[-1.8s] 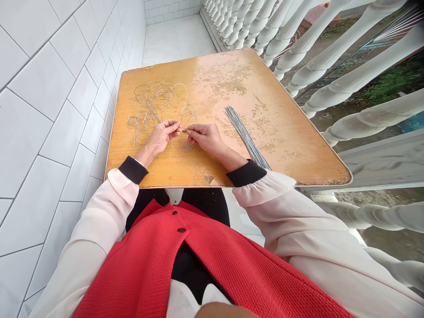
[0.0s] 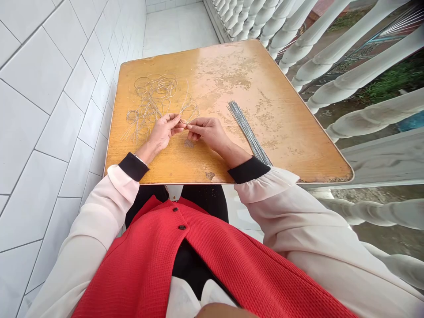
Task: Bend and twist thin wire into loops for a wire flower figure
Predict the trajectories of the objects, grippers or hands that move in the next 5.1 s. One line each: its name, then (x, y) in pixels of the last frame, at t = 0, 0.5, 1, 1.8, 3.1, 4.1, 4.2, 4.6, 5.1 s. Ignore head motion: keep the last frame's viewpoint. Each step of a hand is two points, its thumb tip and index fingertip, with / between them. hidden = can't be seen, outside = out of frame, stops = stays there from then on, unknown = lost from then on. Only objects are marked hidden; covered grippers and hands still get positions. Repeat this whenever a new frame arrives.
left hand: (181, 116)/(179, 118) (178, 119)/(175, 122) (177, 118)/(174, 120) (178, 127)/(177, 126) (182, 127)/(180, 130) (178, 126)/(177, 129) (178, 127)/(177, 130) (186, 130)/(184, 134) (174, 103)/(173, 112)
right hand: (182, 126)/(187, 132) (187, 130)/(190, 138) (183, 133)/(185, 140) (183, 126)/(190, 126) (185, 128)/(190, 131) (184, 124)/(191, 129) (184, 124)/(190, 129) (187, 117)/(188, 117) (178, 131)/(185, 137)

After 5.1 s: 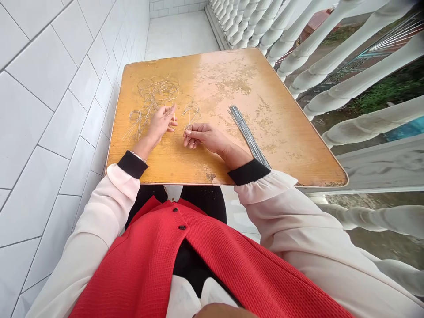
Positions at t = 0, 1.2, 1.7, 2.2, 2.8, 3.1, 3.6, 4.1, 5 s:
left hand: (177, 105)/(176, 113) (173, 101)/(174, 110) (196, 126)/(192, 130) (187, 123)/(186, 124) (185, 123)/(183, 124) (182, 120)/(180, 122) (184, 124)/(181, 123) (181, 124)/(179, 123) unknown
right hand: (180, 132)/(187, 138) (180, 141)/(185, 142) (187, 140)/(185, 142) (181, 137)/(184, 139) (183, 132)/(189, 133) (184, 128)/(190, 132) (184, 128)/(189, 132) (185, 125)/(191, 131) (210, 111)/(211, 116)

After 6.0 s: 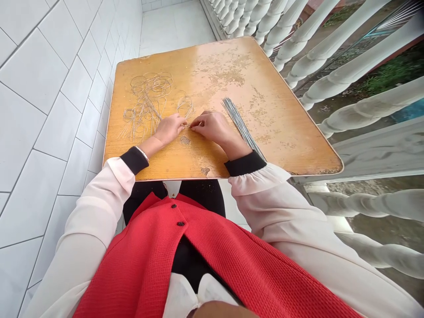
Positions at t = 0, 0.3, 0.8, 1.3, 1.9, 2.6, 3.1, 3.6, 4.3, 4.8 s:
left hand: (181, 127)/(185, 127) (184, 127)/(184, 129) (187, 127)/(185, 131) (182, 130)/(182, 132) (173, 131)/(179, 131) (168, 126)/(178, 125) (119, 103)/(120, 102) (128, 112)/(127, 107) (134, 116)/(133, 113) (138, 120)/(139, 116)
right hand: (194, 128)/(190, 129) (194, 127)/(190, 130) (196, 125)/(191, 129) (193, 130)/(187, 134) (196, 127)/(190, 130) (196, 125)/(189, 128) (191, 117)/(188, 118) (163, 116)/(165, 119) (167, 127)/(170, 132) (172, 110)/(176, 115)

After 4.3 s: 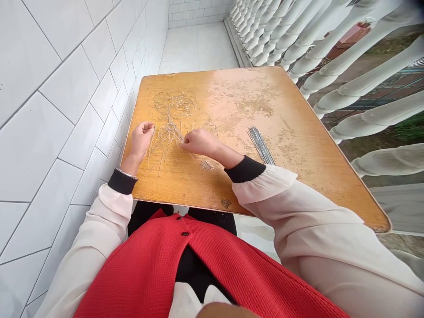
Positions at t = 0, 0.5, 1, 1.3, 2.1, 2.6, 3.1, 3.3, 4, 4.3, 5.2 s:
thin wire loop with twisted stem: (212, 140) (212, 140) (212, 140) (212, 140) (212, 140) (212, 140) (209, 130) stops
left hand: (153, 129)/(153, 126) (157, 133)/(158, 129) (171, 145)/(168, 136) (176, 151)/(171, 136) (159, 113)/(160, 110) (182, 152)/(175, 147) (179, 147)/(176, 147) (175, 141)/(174, 142) (160, 127)/(160, 130) (146, 124)/(147, 124) (156, 134)/(155, 138)
right hand: (186, 145)/(188, 150) (194, 129)/(197, 134) (182, 114)/(184, 109) (181, 120)/(179, 120) (205, 149)/(203, 154) (198, 147)/(192, 148) (204, 135)/(204, 136) (209, 134)/(207, 136) (197, 141)/(197, 145) (188, 151)/(186, 154) (187, 151)/(185, 154)

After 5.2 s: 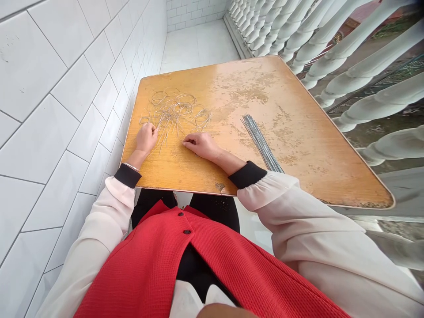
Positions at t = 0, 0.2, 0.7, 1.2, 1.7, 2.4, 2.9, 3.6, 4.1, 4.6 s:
pile of large wire loops: (172, 108) (172, 108) (172, 108) (172, 108) (172, 108) (172, 108) (172, 108) (172, 108) (172, 108) (179, 102)
thin wire loop with long stem: hidden (185, 126) (186, 121) (190, 118) (188, 126) (183, 129) (184, 127) (188, 130) (188, 130) hidden
left hand: (155, 130)/(154, 133) (157, 129)/(159, 132) (175, 137)/(172, 141) (157, 124)/(159, 126) (156, 126)/(157, 126) (184, 132)/(182, 138) (179, 127)/(179, 130) (174, 128)/(175, 126) (178, 140)/(177, 133) (182, 123)/(181, 115)
right hand: (185, 144)/(183, 147) (185, 145)/(184, 148) (188, 128)/(191, 133) (193, 127)/(197, 133) (191, 136)/(194, 137) (181, 140)/(183, 143) (185, 135)/(187, 137) (200, 122)/(199, 120) (205, 138)/(198, 141) (194, 116)/(189, 121)

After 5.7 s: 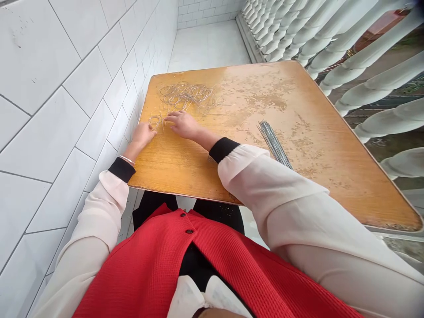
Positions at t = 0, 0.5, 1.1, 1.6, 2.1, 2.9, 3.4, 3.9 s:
small wire loop with stem: (154, 122) (169, 116) (168, 118) (172, 115) (201, 128) (221, 131) (208, 135) (209, 137)
left hand: (155, 132)/(154, 132) (162, 121)/(168, 123) (161, 121)/(165, 119) (164, 124)/(169, 122) (192, 137)/(198, 135) (188, 119)/(189, 123) (199, 124)/(200, 129) (198, 132)/(204, 133)
right hand: (172, 126)/(164, 121) (193, 122)/(188, 123) (198, 134)/(193, 134) (198, 138)/(195, 136) (198, 125)/(200, 130) (215, 124)/(213, 129) (204, 125)/(205, 126) (212, 126)/(214, 118)

